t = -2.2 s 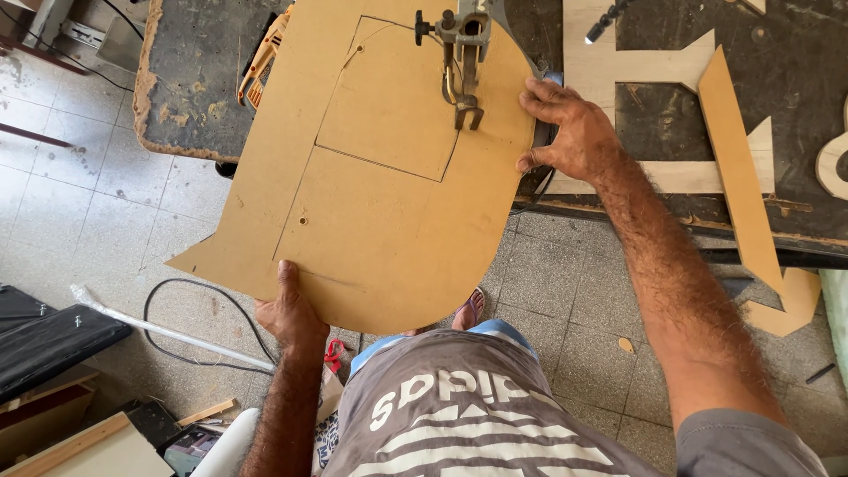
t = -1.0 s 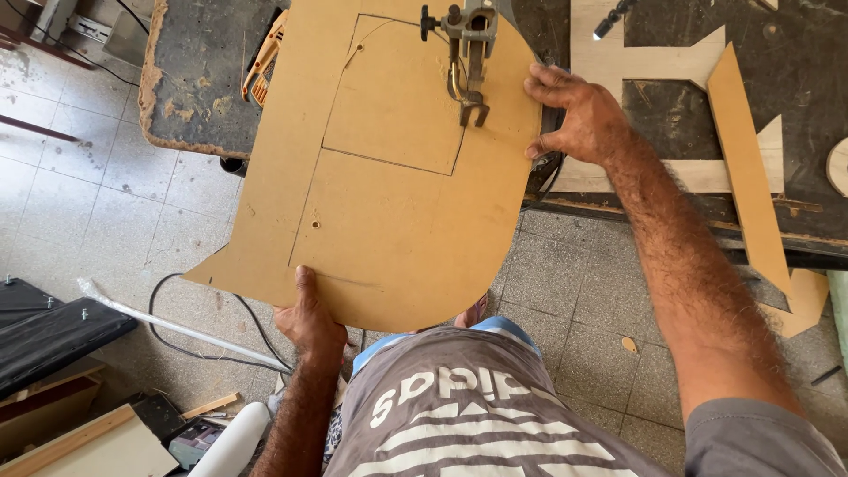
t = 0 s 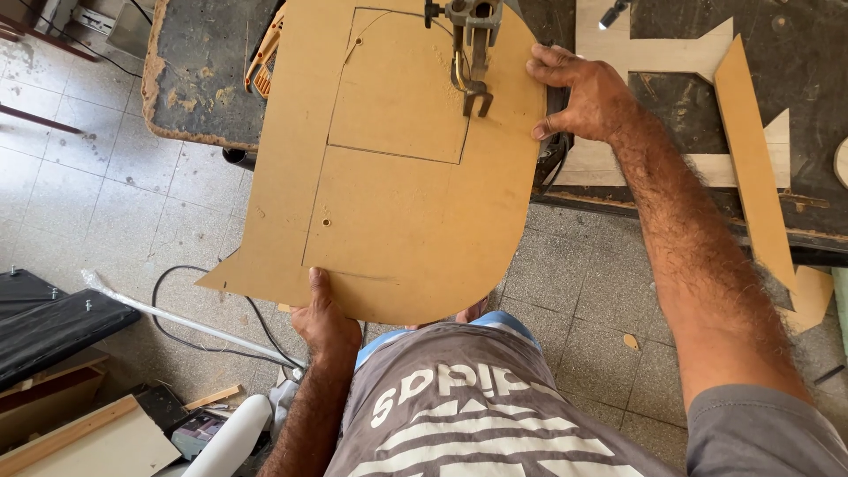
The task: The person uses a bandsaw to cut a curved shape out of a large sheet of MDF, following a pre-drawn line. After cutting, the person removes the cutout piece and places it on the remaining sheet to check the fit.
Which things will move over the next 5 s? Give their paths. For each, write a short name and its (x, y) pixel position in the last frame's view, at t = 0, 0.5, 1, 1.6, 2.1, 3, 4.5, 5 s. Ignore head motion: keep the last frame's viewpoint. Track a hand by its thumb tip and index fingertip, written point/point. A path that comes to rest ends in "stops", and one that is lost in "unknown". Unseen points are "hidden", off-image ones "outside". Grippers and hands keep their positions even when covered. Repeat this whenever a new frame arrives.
left hand: (314, 271)/(308, 276) (311, 271)/(311, 285) (313, 271)/(313, 283) (263, 277)/(213, 308) (300, 193)/(268, 168) (300, 179)/(266, 157) stops
right hand: (536, 139)/(529, 63) (523, 166)/(520, 155) (506, 196)/(520, 147) (511, 186)/(522, 141) (512, 181)/(521, 137) (511, 223)/(517, 135) (488, 303)/(510, 211) (491, 294)/(512, 206)

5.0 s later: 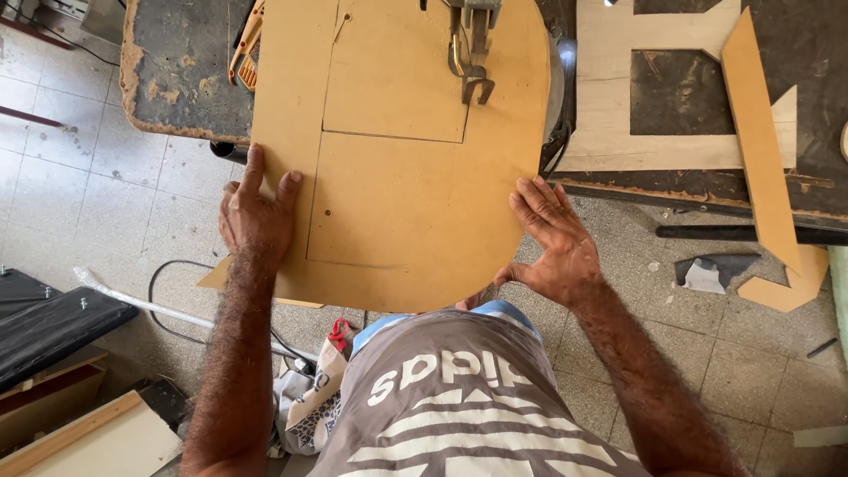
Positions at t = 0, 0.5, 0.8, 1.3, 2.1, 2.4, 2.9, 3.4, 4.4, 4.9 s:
right hand: (493, 288)/(513, 197) (495, 287)/(513, 191) (495, 286)/(513, 190) (496, 286)/(513, 189) (498, 283)/(514, 187) (499, 283)/(514, 185) (498, 280)/(514, 183) (499, 278)/(515, 181) stops

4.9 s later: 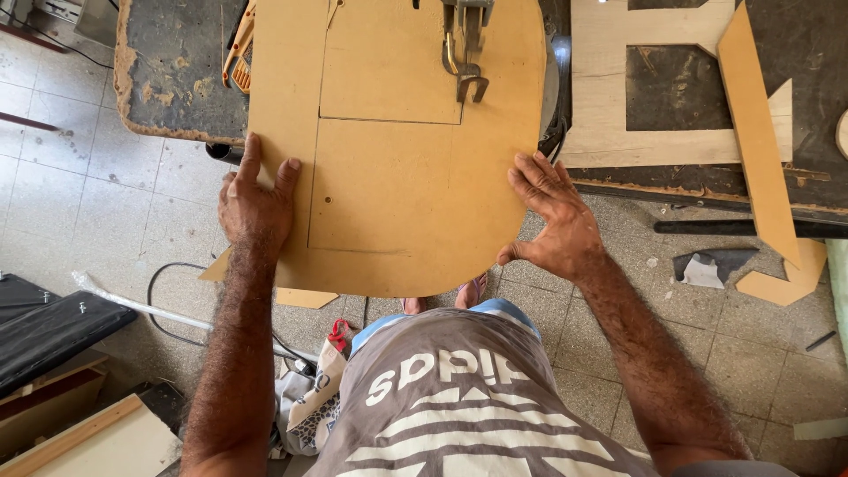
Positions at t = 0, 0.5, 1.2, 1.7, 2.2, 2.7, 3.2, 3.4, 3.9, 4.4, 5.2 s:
large B-shaped MDF sheet: (388, 121) (390, 120) (389, 118) (390, 117) (390, 115) (391, 113) (391, 111) (390, 110) (390, 107) stops
right hand: (496, 270)/(510, 173) (498, 267)/(512, 171) (499, 265)/(511, 168) (500, 264)/(511, 166) (500, 261)/(512, 163) (499, 257)/(512, 162) (500, 256)/(513, 159) (500, 255)/(512, 158) (500, 254)/(511, 156) stops

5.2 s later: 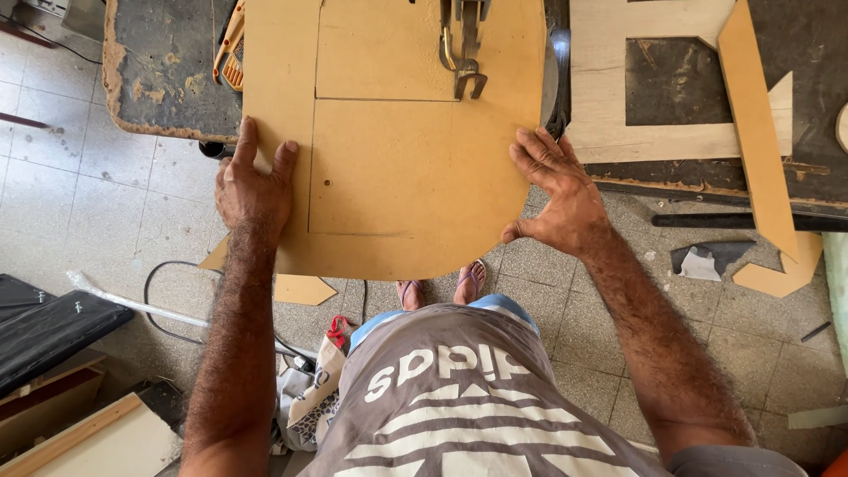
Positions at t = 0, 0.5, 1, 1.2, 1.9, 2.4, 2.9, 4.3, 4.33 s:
large B-shaped MDF sheet: (387, 99) (388, 97) (387, 96) (388, 95) (388, 92) (388, 89) (387, 87) stops
left hand: (289, 141)/(248, 121) (290, 138)/(247, 118) (290, 135)/(248, 117) (289, 134)/(246, 116) (290, 131)/(247, 113) (290, 129)/(247, 111) (291, 127)/(248, 109) stops
right hand: (499, 247)/(511, 148) (499, 246)/(510, 146) (500, 245)/(510, 145) (499, 244)/(509, 143) (500, 241)/(511, 141) (499, 238)/(510, 138) (500, 234)/(511, 133) (502, 230)/(511, 126) (502, 229)/(511, 126)

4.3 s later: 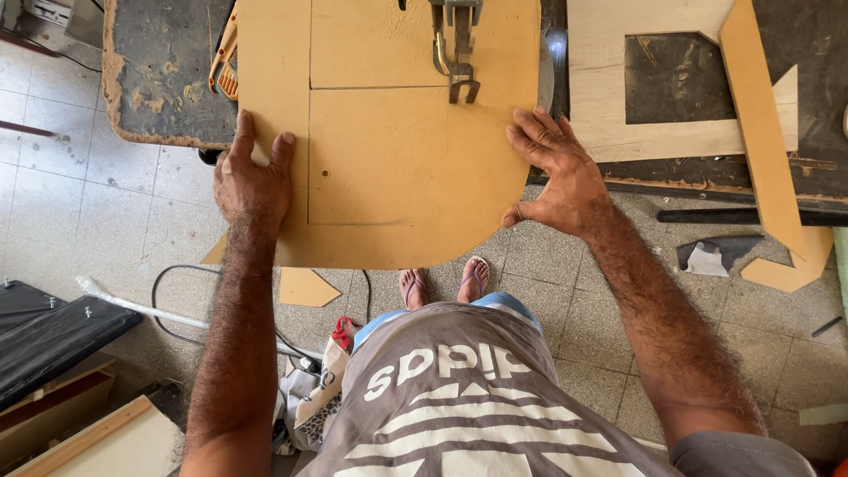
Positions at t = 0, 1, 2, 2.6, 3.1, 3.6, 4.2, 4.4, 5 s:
large B-shaped MDF sheet: (383, 87) (383, 85) (381, 89) (382, 96) (384, 107) (386, 115) (391, 125) (392, 128) (399, 138)
left hand: (286, 130)/(243, 113) (287, 130)/(244, 113) (289, 139)/(246, 122) (296, 155)/(250, 140) (310, 187)/(263, 174) (324, 207)/(272, 187) (343, 230)/(287, 205) (349, 237)/(293, 210) (377, 261)/(313, 233)
right hand: (499, 233)/(507, 129) (499, 231)/(507, 128) (505, 226)/(509, 135) (438, 243)/(500, 189) (471, 232)/(524, 181) (491, 231)/(533, 175) (513, 225)/(547, 163) (515, 222)/(551, 163) (454, 283)/(514, 228)

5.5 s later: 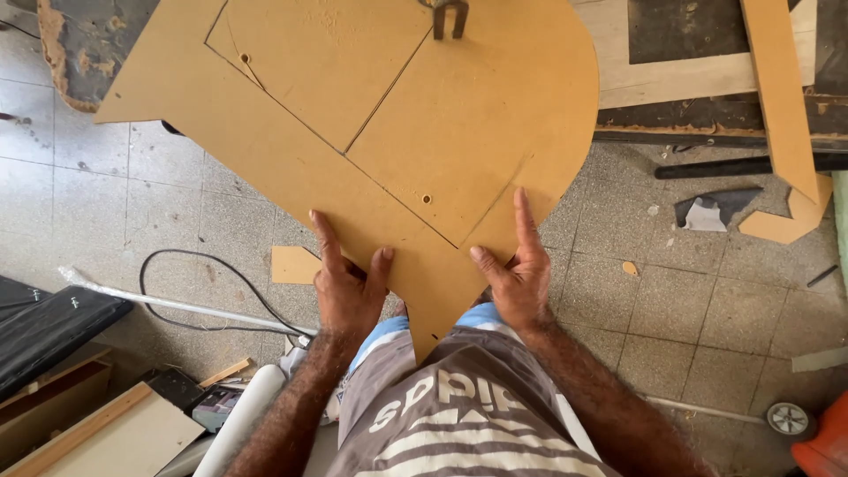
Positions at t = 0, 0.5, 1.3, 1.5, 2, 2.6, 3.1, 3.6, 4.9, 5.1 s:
large B-shaped MDF sheet: (387, 95) (399, 103) (417, 111) (424, 111) (438, 110) (439, 108) (441, 108) (442, 106) (439, 94) (439, 97)
left hand: (385, 251)/(311, 215) (335, 266)/(341, 201) (341, 249)/(354, 163) (360, 254)/(366, 170) (394, 264)/(388, 180) (398, 265)/(390, 179) (403, 263)/(392, 180) (401, 263)/(393, 177) (250, 128)/(207, 108) (248, 114)/(260, 109)
right hand: (474, 252)/(524, 195) (519, 233)/(556, 178) (569, 204)/(599, 143) (588, 188)/(613, 131) (610, 164)/(633, 110) (604, 143)/(623, 107) (607, 135)/(626, 101) (607, 135)/(628, 97) (606, 129)/(634, 91) (606, 133)/(639, 93)

